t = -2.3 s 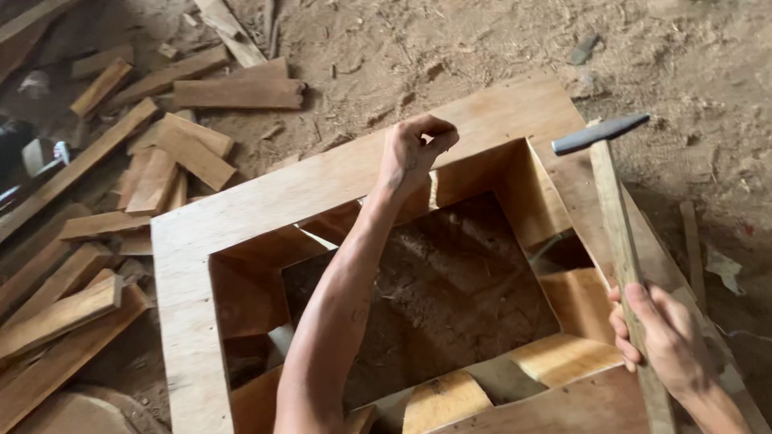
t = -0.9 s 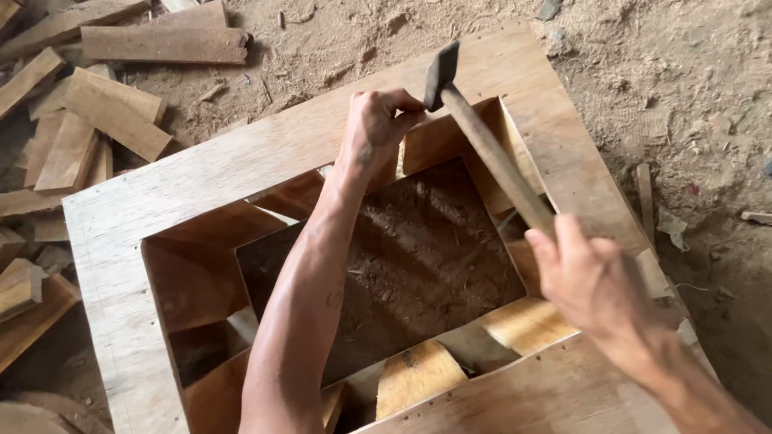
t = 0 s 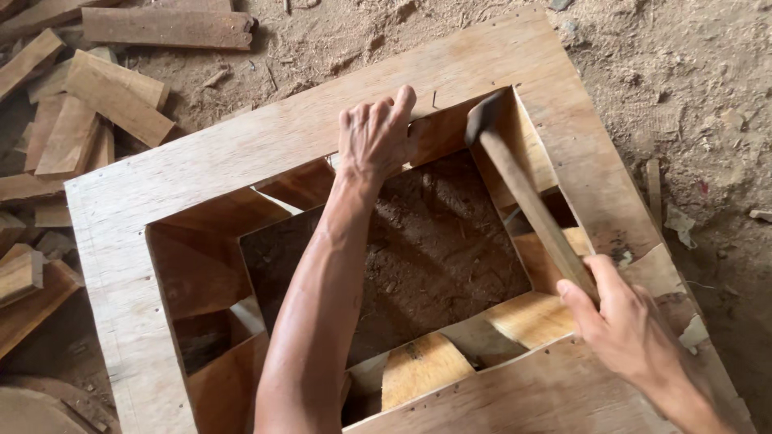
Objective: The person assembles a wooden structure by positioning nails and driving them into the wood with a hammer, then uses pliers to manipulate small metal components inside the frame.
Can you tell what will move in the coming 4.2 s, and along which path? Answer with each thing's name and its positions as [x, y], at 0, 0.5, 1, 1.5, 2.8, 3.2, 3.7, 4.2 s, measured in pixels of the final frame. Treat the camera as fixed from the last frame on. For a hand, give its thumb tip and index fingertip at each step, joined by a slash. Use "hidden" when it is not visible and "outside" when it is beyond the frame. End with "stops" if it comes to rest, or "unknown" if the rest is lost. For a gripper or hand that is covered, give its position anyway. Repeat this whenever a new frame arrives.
wooden-handled hammer: [531, 205] [518, 177] [515, 166] [522, 188] [498, 170] [556, 196] [679, 251] [567, 210]
bunch of small dark nails: hidden hidden hidden hidden hidden hidden [360, 252] [384, 279]
left hand: [425, 114]/[401, 96] [429, 123]/[407, 112] [426, 117]/[409, 95] [420, 126]/[406, 129] [417, 109]/[402, 120] [375, 81]/[375, 104] [360, 232]/[369, 235] [389, 253]/[397, 250]
right hand: [563, 278]/[573, 282] [584, 194]/[550, 163] [583, 186]/[558, 144] [553, 253]/[559, 279] [518, 234]/[536, 254] [527, 227]/[545, 243] [588, 229]/[598, 243] [581, 290]/[574, 307]

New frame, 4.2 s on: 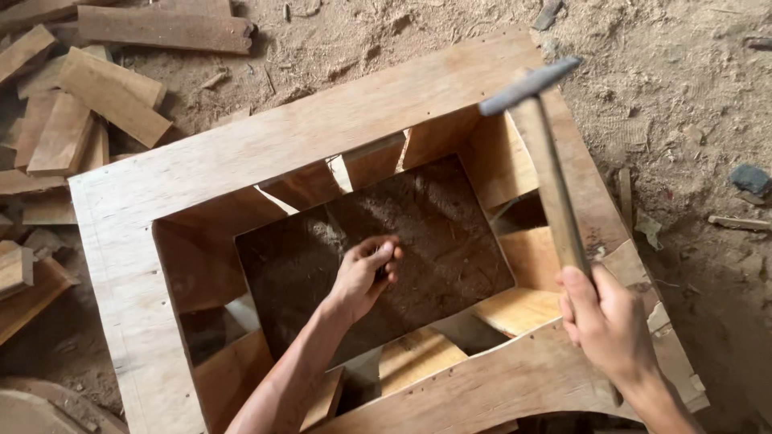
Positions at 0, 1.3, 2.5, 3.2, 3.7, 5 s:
wooden-handled hammer: [555, 199] [567, 232] [562, 235] [566, 213] [550, 146] outside
bunch of small dark nails: [382, 268] [420, 220] [401, 139] [422, 86] [422, 91] hidden
left hand: [387, 243]/[395, 240] [424, 195]/[421, 211] [411, 98]/[419, 102] [446, 82]/[449, 72] [445, 85]/[446, 79] [384, 34]/[389, 79]
right hand: [568, 272]/[562, 290] [579, 292]/[557, 304] [577, 295]/[551, 307] [578, 297]/[576, 306] [580, 229]/[578, 244] [625, 188]/[619, 219]

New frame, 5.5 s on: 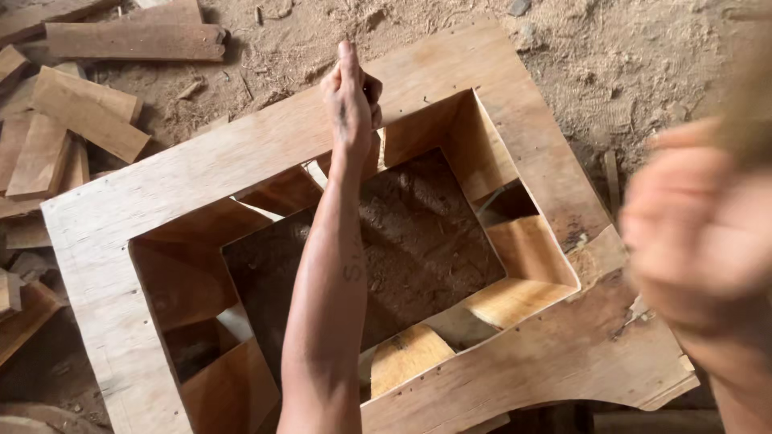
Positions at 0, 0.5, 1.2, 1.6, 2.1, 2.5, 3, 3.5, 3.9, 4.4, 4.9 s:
wooden-handled hammer: [750, 102] [551, 139] [539, 255] [557, 230] [543, 228] [459, 204] [453, 173] [467, 193] [486, 213] [472, 200] [432, 199]
bunch of small dark nails: hidden [299, 170] [303, 312] [277, 226] [338, 133] [340, 139] [340, 136] hidden hidden hidden hidden
left hand: [341, 48]/[354, 92] [282, 148]/[303, 166] [300, 277]/[301, 261] [279, 204]/[283, 181] [357, 127]/[361, 124] [359, 129]/[363, 124] [363, 134]/[364, 126] [315, 121]/[311, 133] [349, 160]/[309, 163] [342, 157]/[311, 162] [337, 154]/[318, 163]
right hand: [620, 186]/[618, 225] [559, 224]/[563, 242] [550, 320]/[540, 323] [559, 299]/[544, 304] [549, 298]/[536, 305] [490, 276]/[505, 293] [486, 263]/[506, 279] [509, 283]/[528, 294] [524, 294]/[539, 310] [509, 291]/[523, 306] [469, 267]/[490, 285]

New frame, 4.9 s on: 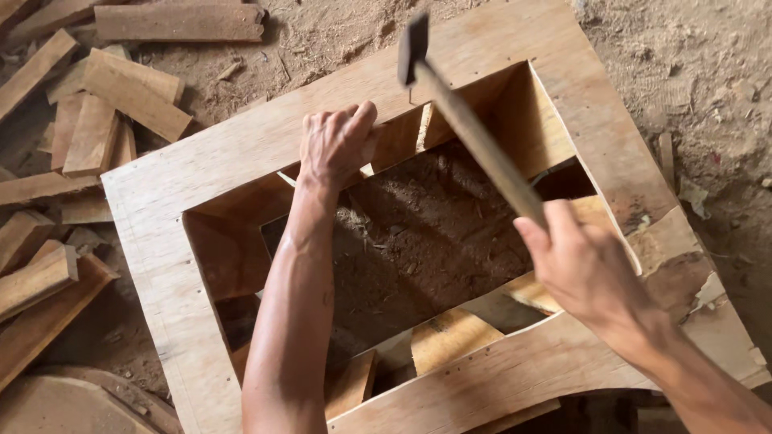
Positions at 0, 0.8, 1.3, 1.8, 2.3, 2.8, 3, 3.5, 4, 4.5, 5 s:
wooden-handled hammer: [485, 154] [657, 166] [601, 139] [549, 114] [516, 181] [568, 220] [563, 220] [561, 219] [549, 219] [476, 145] [459, 153]
bunch of small dark nails: hidden hidden hidden hidden [354, 231] [344, 218] [340, 209] [311, 112] [346, 115] stops
left hand: [381, 117]/[363, 126] [371, 106]/[364, 120] [371, 117]/[363, 122] [319, 139]/[330, 157] [353, 200]/[363, 208] [343, 196]/[356, 207] [339, 178]/[352, 181] [294, 87]/[307, 84] [368, 105]/[370, 101] stops
right hand: [522, 222]/[541, 241] [533, 214]/[545, 225] [513, 216]/[536, 226] [570, 220]/[574, 240] [550, 266]/[558, 287] [581, 291]/[565, 296] [577, 291]/[561, 298] [579, 291]/[562, 300] [571, 292]/[558, 299] [533, 249]/[536, 252] [500, 225]/[523, 234]

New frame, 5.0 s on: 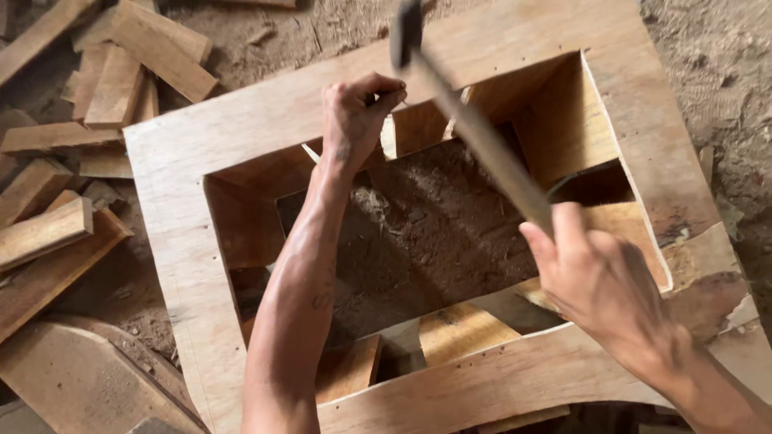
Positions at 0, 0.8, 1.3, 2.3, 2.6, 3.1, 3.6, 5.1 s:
wooden-handled hammer: [492, 151] [645, 309] [674, 276] [522, 170] [522, 131] [501, 160] [499, 165] [553, 242]
bunch of small dark nails: [374, 96] [336, 226] [321, 218] [403, 97] [399, 95] [370, 236] [369, 238] [368, 300]
left hand: [398, 88]/[399, 85] [333, 210]/[349, 204] [311, 178]/[325, 164] [421, 91]/[429, 86] [418, 92]/[424, 86] [369, 206]/[376, 225] [370, 214]/[378, 217] [353, 267]/[370, 259]
right hand: [528, 230]/[551, 241] [674, 241]/[636, 247] [579, 242]/[595, 249] [557, 241]/[570, 257] [559, 220]/[580, 243] [539, 212]/[557, 239] [517, 230]/[536, 247] [569, 319]/[557, 324]

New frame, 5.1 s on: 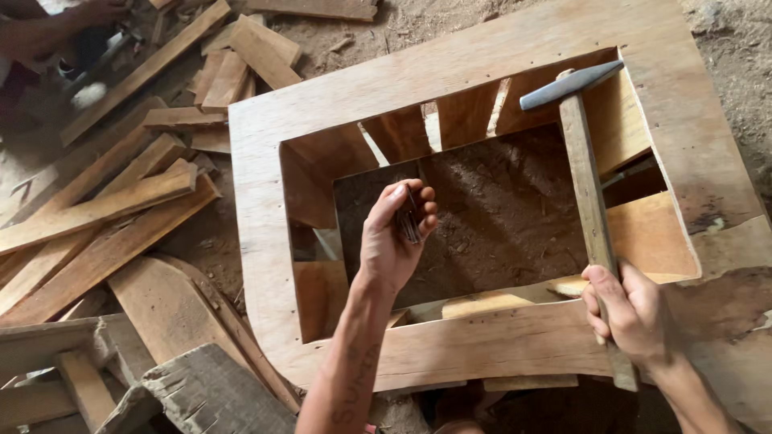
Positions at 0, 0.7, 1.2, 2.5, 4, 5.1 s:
wooden-handled hammer: [589, 199] [586, 193] [547, 183] [508, 86] [561, 186] [578, 193]
bunch of small dark nails: [408, 219] [363, 111] [387, 91] hidden hidden hidden
left hand: [398, 189]/[413, 186] [382, 93]/[385, 98] [409, 78]/[407, 77] [329, 53]/[337, 72] [369, 131]/[357, 110] [350, 144]/[365, 150]
right hand: [597, 271]/[586, 281] [597, 268]/[586, 278] [566, 248]/[586, 275] [517, 158]/[543, 171] [579, 264]/[571, 277] [587, 263]/[575, 272]

